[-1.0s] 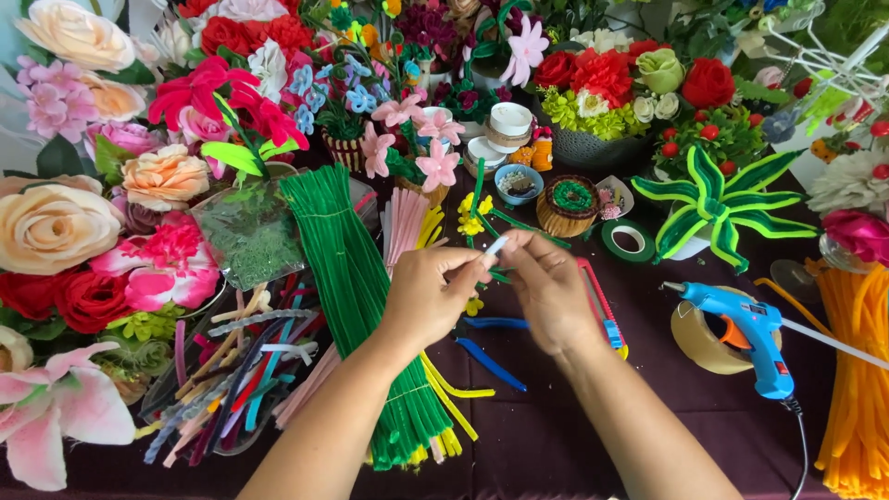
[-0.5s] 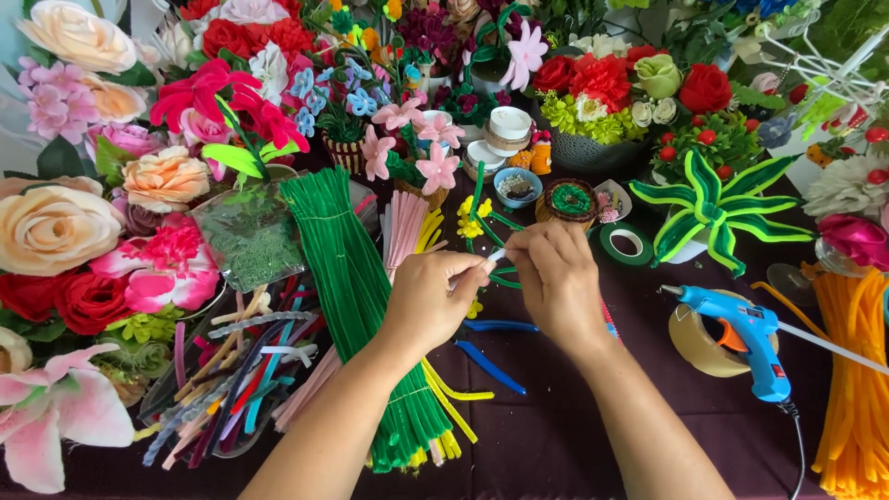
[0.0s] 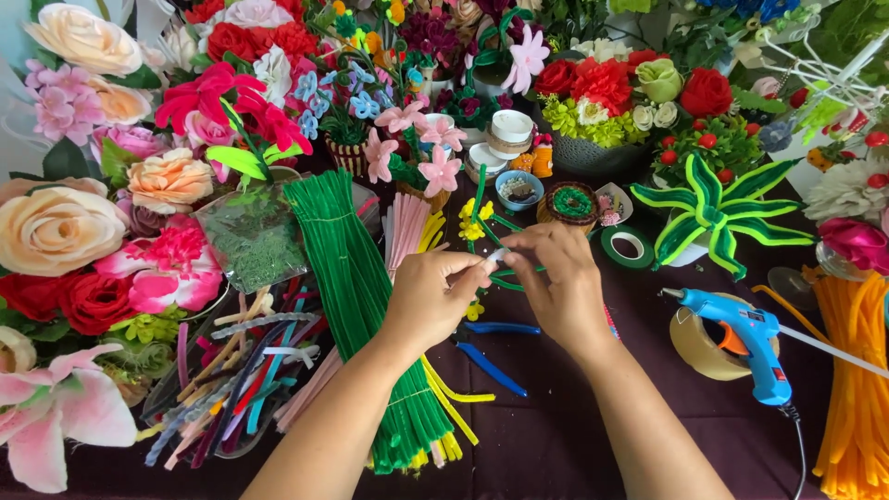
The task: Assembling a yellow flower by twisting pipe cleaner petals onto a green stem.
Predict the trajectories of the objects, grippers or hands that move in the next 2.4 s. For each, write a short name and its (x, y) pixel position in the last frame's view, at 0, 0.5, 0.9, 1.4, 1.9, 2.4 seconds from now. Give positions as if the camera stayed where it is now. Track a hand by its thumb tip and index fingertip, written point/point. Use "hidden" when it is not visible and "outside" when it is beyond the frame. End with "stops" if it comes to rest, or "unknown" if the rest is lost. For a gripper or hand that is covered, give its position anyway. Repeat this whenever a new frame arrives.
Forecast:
white pipe cleaner with coiled tip: (496, 256) (492, 256) (492, 254) (437, 244) (472, 227) (482, 232)
blue-handled cutting pliers: (485, 347) (485, 347) (485, 347) (476, 331) (486, 274) (486, 269)
left hand: (483, 265)/(492, 270) (483, 264)/(494, 268) (473, 259)/(492, 249) (444, 219)/(449, 206) (465, 234)/(471, 224) (472, 241)/(484, 231)
right hand: (505, 252)/(510, 252) (528, 243)/(516, 243) (503, 261)/(506, 258) (480, 348)/(495, 316) (477, 292)/(475, 270) (480, 281)/(475, 277)

